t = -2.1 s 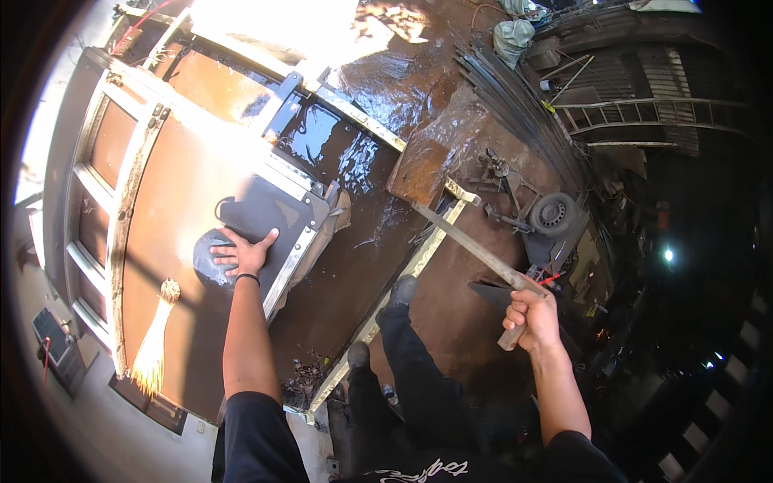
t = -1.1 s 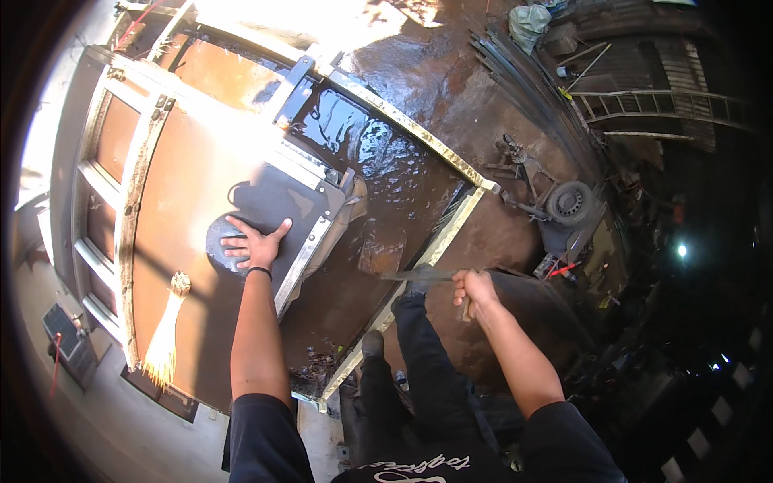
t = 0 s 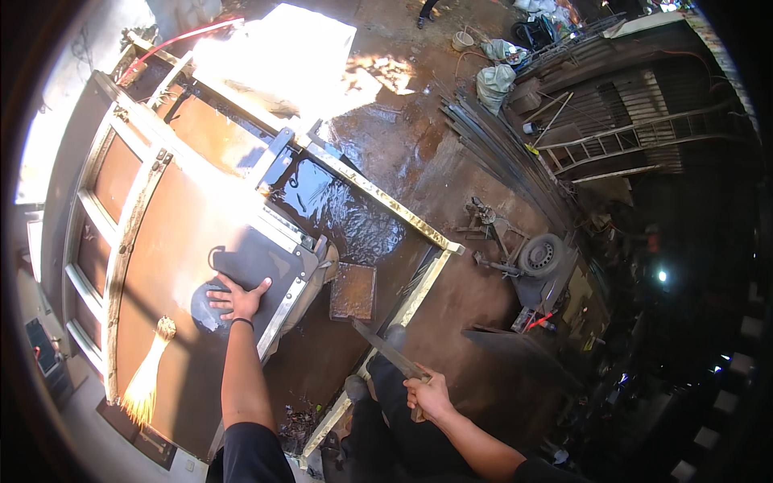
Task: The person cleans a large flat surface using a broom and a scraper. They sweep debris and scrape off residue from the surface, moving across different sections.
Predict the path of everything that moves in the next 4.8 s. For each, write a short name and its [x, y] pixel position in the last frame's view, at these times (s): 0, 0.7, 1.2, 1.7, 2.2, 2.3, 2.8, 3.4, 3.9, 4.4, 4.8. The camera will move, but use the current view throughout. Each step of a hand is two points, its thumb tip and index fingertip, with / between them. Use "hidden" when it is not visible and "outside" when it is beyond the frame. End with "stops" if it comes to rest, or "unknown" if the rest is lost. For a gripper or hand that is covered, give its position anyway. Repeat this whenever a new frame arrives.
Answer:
long-handled rusty metal dustpan scoop: [362, 328] [344, 362] [347, 355] [371, 312] [374, 286] [376, 288] [452, 214] [518, 116] [424, 262] [338, 379] [329, 378]
right hand: [405, 383]/[410, 364] [372, 397]/[367, 400] [348, 401]/[350, 399] [380, 346]/[379, 345] [385, 352]/[386, 341] [396, 355]/[395, 343] [487, 260]/[485, 253] [515, 203]/[530, 188] [455, 329]/[457, 312] [348, 401]/[351, 406] [329, 411]/[332, 406]

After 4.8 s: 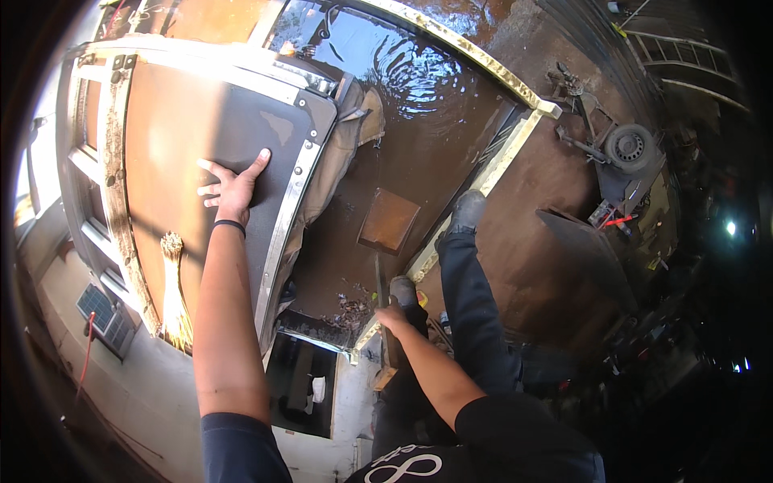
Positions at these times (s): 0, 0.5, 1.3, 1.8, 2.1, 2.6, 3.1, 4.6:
long-handled rusty metal dustpan scoop: [380, 268] [388, 238] [419, 144] outside outside [446, 49] [392, 257] [435, 103]
left hand: [266, 152]/[199, 168] [263, 158]/[197, 175] [283, 158]/[210, 171] [279, 160]/[208, 172] [274, 160]/[208, 174] [274, 156]/[208, 172] [276, 151]/[209, 168] [231, 151]/[208, 167]
right hand: [378, 311]/[383, 303] [399, 273]/[400, 263] [457, 226]/[465, 202] [538, 52]/[527, 69] [608, 23]/[598, 42] [527, 202]/[527, 160] [406, 306]/[412, 299] [504, 195]/[512, 165]

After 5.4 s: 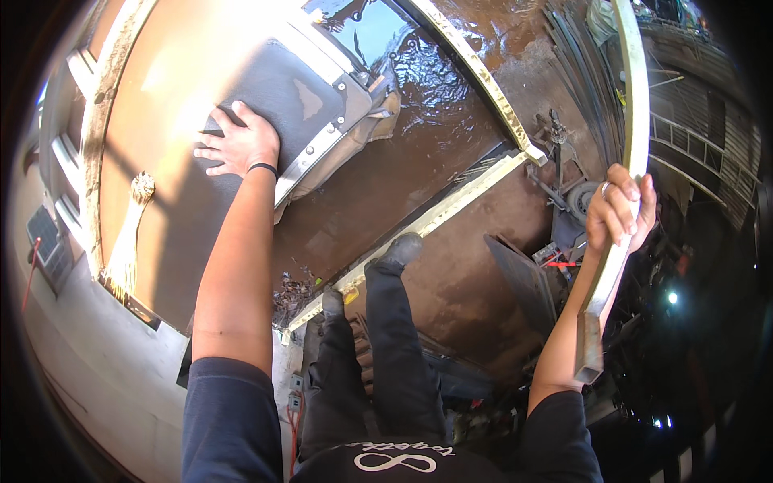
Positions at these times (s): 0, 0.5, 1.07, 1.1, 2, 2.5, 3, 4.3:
long-handled rusty metal dustpan scoop: [630, 42] [422, 177] [310, 301] [305, 305] [376, 223] [287, 310] [276, 282] [329, 280]
right hand: [649, 178]/[635, 180] [454, 313]/[463, 278] [325, 343]/[328, 341] [319, 347]/[321, 345] [386, 263]/[386, 258] [296, 342]/[300, 342] [272, 300]/[273, 306] [347, 308]/[348, 311]

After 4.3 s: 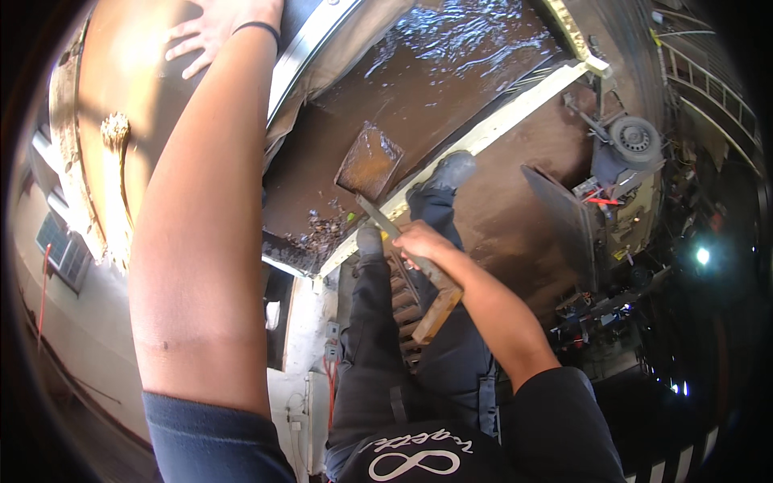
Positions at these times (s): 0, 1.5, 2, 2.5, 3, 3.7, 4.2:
long-handled rusty metal dustpan scoop: [368, 208] hidden hidden [587, 61] [383, 183] [381, 179] [434, 135]
left hand: outside outside/[191, 13] outside/[180, 13] outside unknown

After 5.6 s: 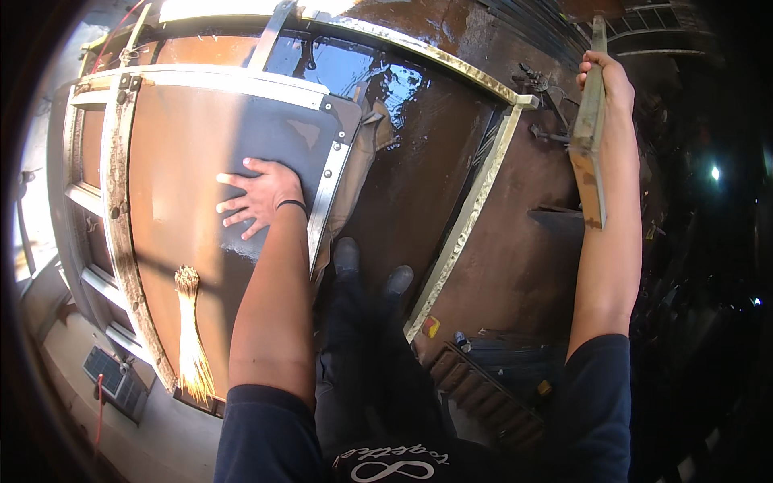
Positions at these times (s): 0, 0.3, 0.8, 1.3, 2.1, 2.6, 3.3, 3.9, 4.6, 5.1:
long-handled rusty metal dustpan scoop: [599, 39] [492, 169] [416, 278] [409, 283] [409, 296] [394, 324] [412, 293] [449, 178] [544, 94] outside
right hand: [584, 52]/[583, 56] [507, 225]/[504, 225] [433, 312]/[430, 313] [440, 311]/[425, 309] [429, 379]/[432, 377] [415, 396]/[415, 396] [451, 355]/[449, 362] [508, 227]/[506, 237] [689, 159]/[689, 173] outside

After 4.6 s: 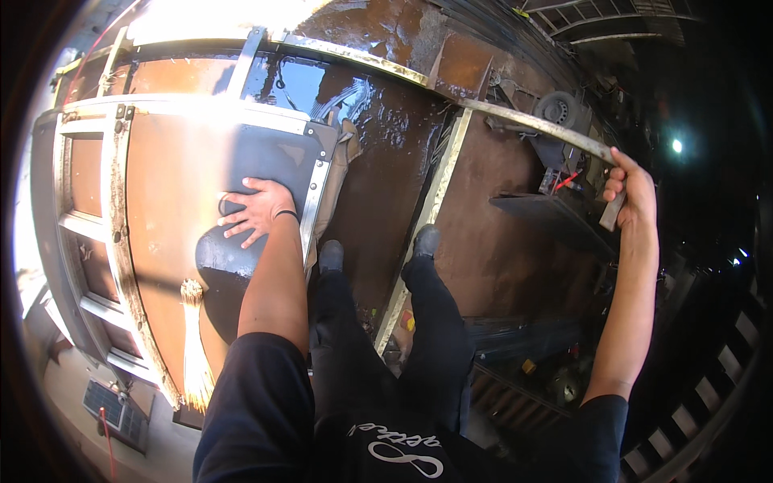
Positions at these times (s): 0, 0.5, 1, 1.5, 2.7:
long-handled rusty metal dustpan scoop: [486, 107] [518, 5] [525, 80] [402, 238] [407, 187]
right hand: [614, 147]/[615, 158] outside [632, 120]/[633, 128] [475, 297]/[478, 294] [444, 229]/[449, 225]

